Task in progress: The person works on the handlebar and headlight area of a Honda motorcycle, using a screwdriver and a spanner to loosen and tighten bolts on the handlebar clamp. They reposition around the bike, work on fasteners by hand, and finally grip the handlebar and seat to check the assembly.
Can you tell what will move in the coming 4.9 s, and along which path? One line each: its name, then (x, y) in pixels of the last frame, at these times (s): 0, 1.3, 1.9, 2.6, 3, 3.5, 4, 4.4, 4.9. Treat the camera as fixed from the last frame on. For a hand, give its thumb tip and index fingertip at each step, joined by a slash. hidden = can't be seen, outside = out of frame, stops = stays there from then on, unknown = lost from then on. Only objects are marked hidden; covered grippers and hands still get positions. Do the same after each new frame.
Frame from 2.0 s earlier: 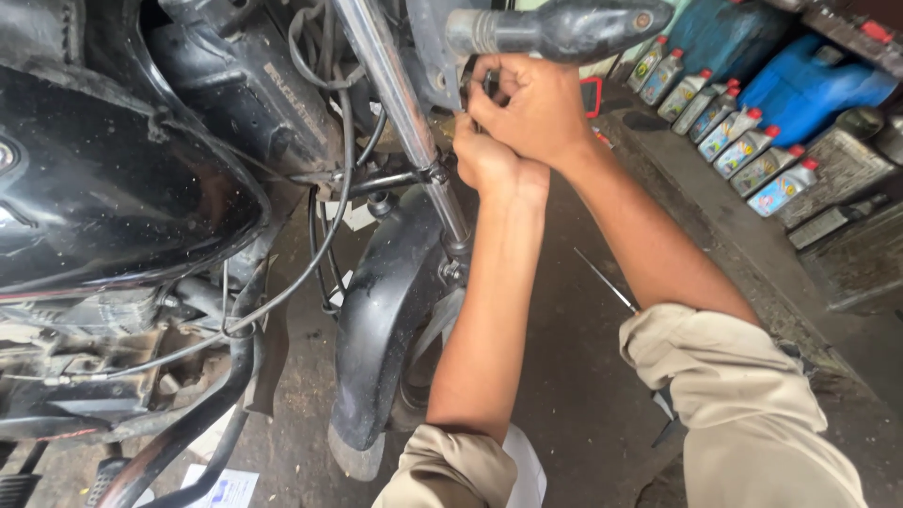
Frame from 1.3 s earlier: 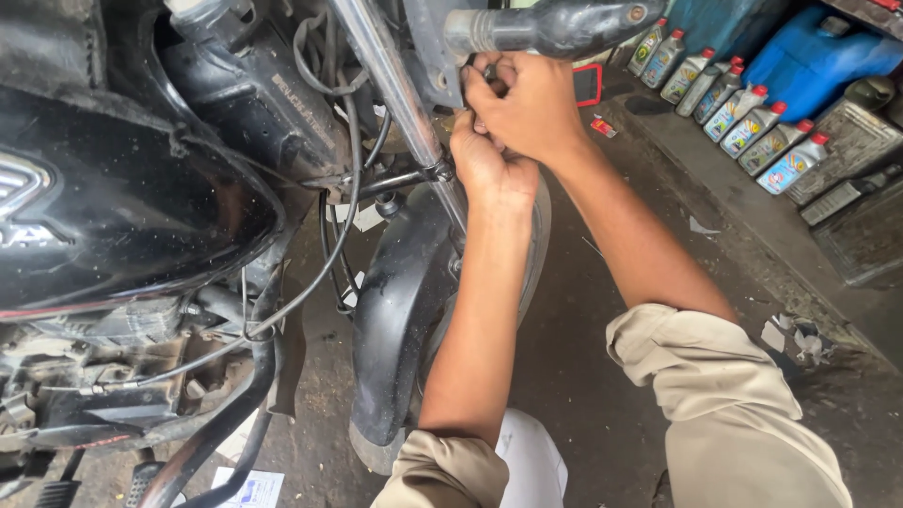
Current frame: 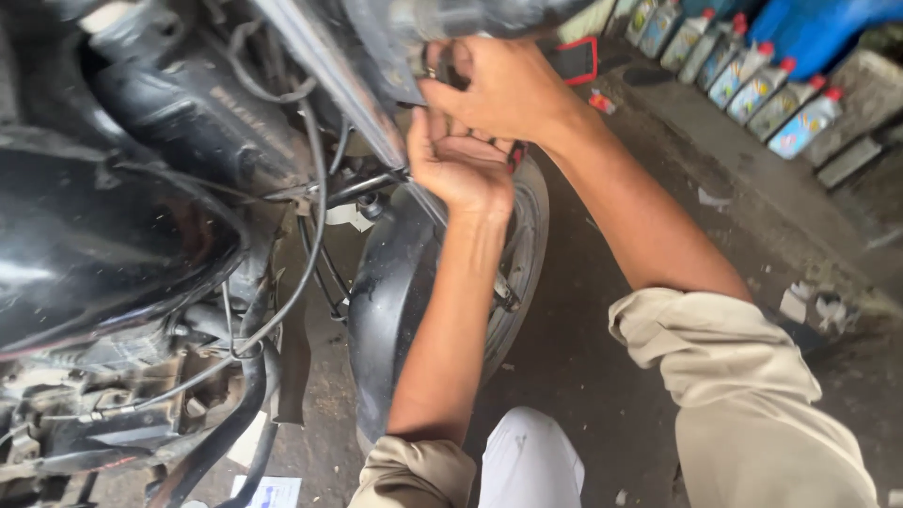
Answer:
left hand: (414, 113)/(442, 71) (394, 109)/(438, 77) (403, 113)/(438, 75) (373, 8)/outside outside outside outside outside outside
right hand: (429, 89)/(442, 64) (429, 71)/(449, 55) (422, 75)/(442, 81) (397, 103)/(415, 88) (391, 93)/(435, 96) (398, 92)/(426, 93) (547, 283)/(540, 281) (514, 308)/(492, 292) (419, 251)/(408, 222)

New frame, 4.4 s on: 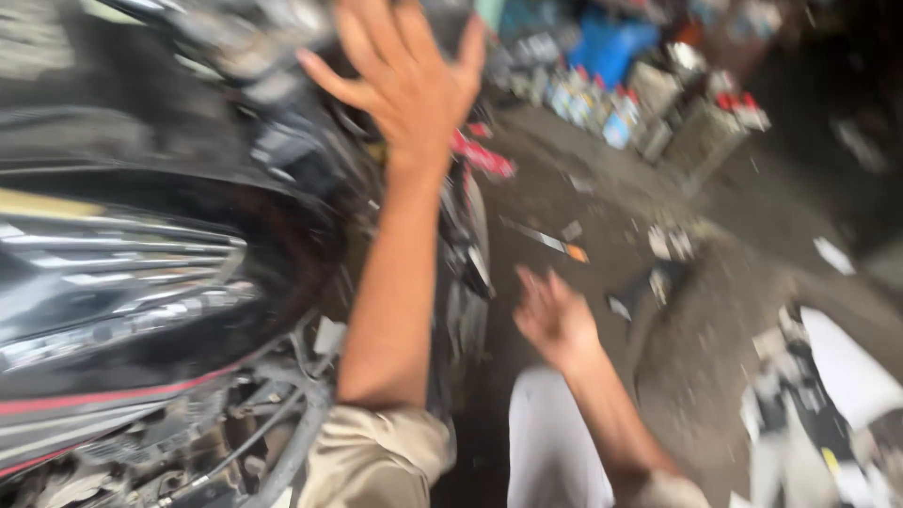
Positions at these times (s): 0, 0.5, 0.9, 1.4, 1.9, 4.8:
small silver bolt: hidden (528, 220) (463, 9) outside hidden hidden
left hand: (473, 15)/(404, 10) (472, 8)/(400, 7) (463, 6)/(405, 5) outside/(405, 4) (417, 5)/(407, 2) unknown
right hand: (553, 276)/(525, 272) (539, 220)/(522, 201) (476, 12)/outside outside (451, 18)/outside (454, 110)/(446, 99)

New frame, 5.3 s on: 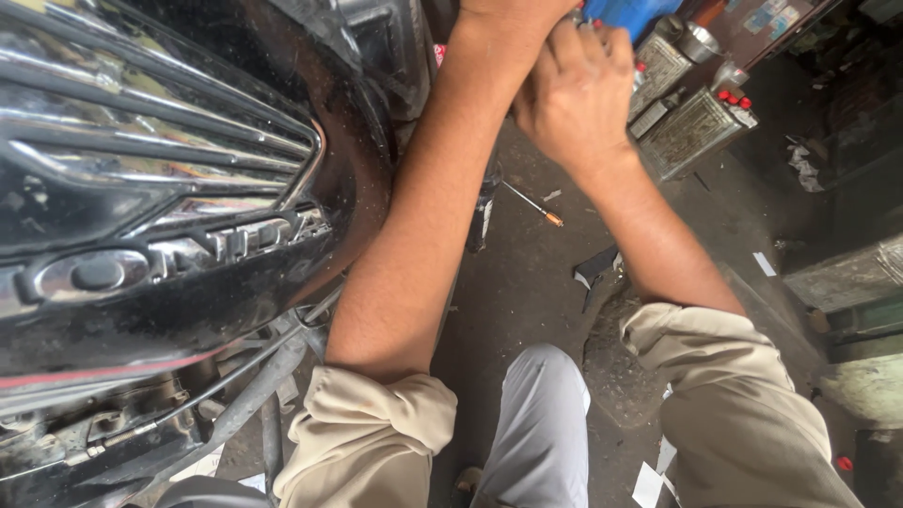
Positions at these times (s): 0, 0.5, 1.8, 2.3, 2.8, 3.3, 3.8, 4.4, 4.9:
steel T-handle socket wrench: hidden hidden hidden hidden hidden (565, 169) (509, 166) (508, 127) (558, 97)
right hand: (532, 80)/(542, 56) (536, 195)/(548, 153) unknown

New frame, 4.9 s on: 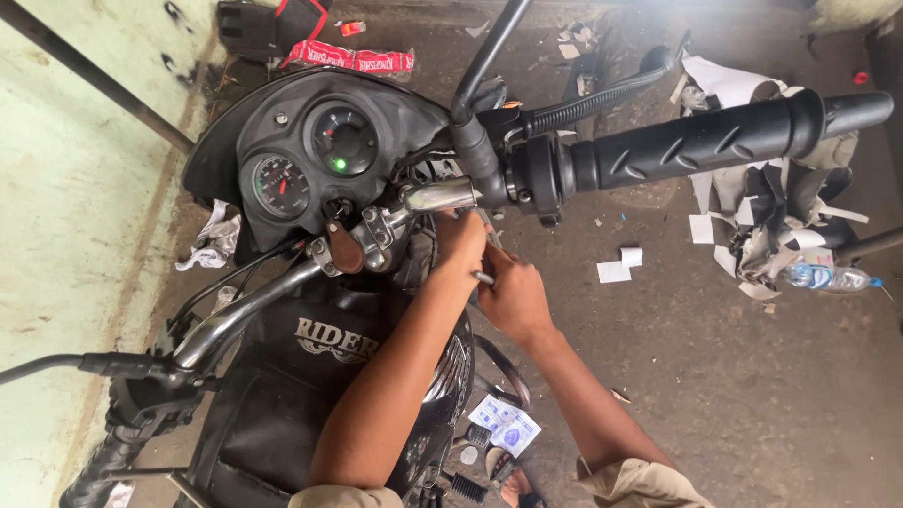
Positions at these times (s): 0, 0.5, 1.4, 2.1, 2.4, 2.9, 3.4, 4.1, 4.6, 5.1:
steel T-handle socket wrench: (492, 243) (496, 254) (488, 256) (491, 261) (494, 264) (492, 263) (487, 279) (480, 279) (478, 280) (477, 285)
left hand: (473, 217)/(464, 189) (463, 200)/(472, 198) (472, 206)/(474, 201) (474, 208)/(477, 201) (471, 213)/(471, 205) (474, 212)/(470, 209) (467, 209)/(465, 212) (456, 207)/(455, 211) (459, 207)/(460, 209) (446, 205)/(461, 213)
right hand: (489, 278)/(483, 244) (511, 273)/(529, 247) (505, 274)/(521, 271) (509, 284)/(518, 288) (510, 290)/(503, 305) (519, 291)/(513, 308) (506, 295)/(515, 308) (507, 296)/(514, 306) (507, 290)/(517, 313) (527, 291)/(496, 322)

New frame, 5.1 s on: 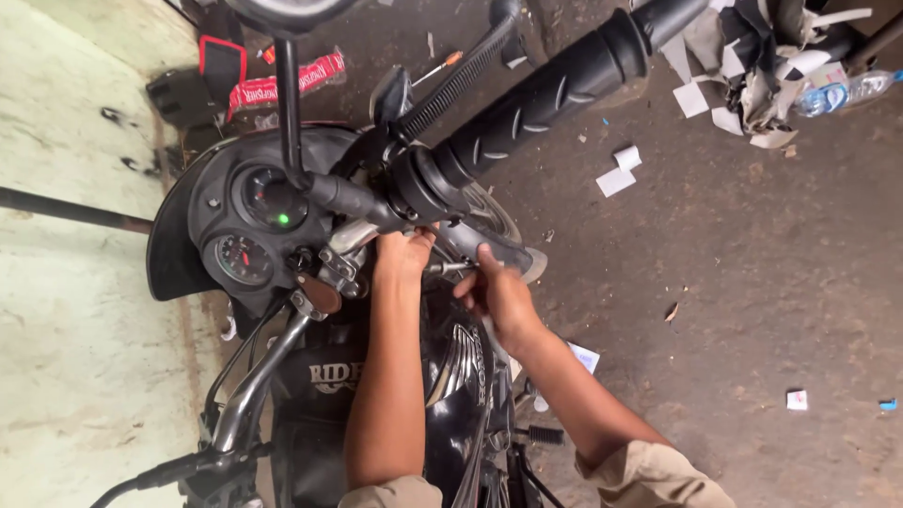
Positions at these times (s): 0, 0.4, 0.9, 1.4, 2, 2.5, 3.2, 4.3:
steel T-handle socket wrench: (446, 258) (450, 260) (453, 254) (435, 236) (451, 234) (452, 237) (447, 245) (453, 252)
left hand: (392, 195)/(410, 195) (390, 196)/(406, 195) (395, 199)/(406, 201) (404, 194)/(412, 196) (388, 191)/(390, 188) (393, 193)/(391, 189) (394, 208)/(419, 202) (383, 204)/(408, 216)
right hand: (482, 248)/(471, 286) (489, 248)/(479, 279) (474, 262)/(476, 271) (453, 272)/(450, 235) (473, 276)/(462, 237) (468, 270)/(459, 238) (447, 249)/(458, 217) (452, 281)/(480, 292)

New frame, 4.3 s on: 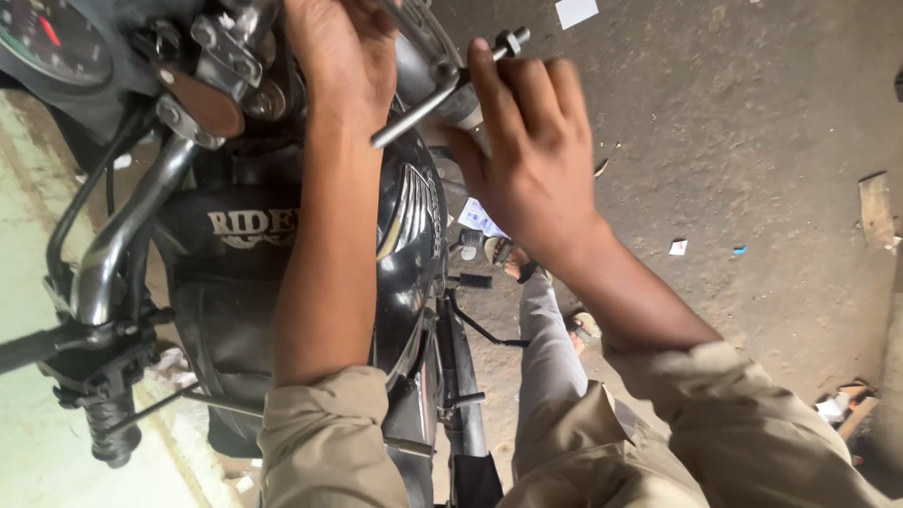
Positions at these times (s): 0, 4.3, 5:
steel T-handle socket wrench: (425, 52) (408, 50) (393, 34)
right hand: (434, 92)/(470, 116) (457, 71)/(438, 123) (412, 103)/(456, 102)

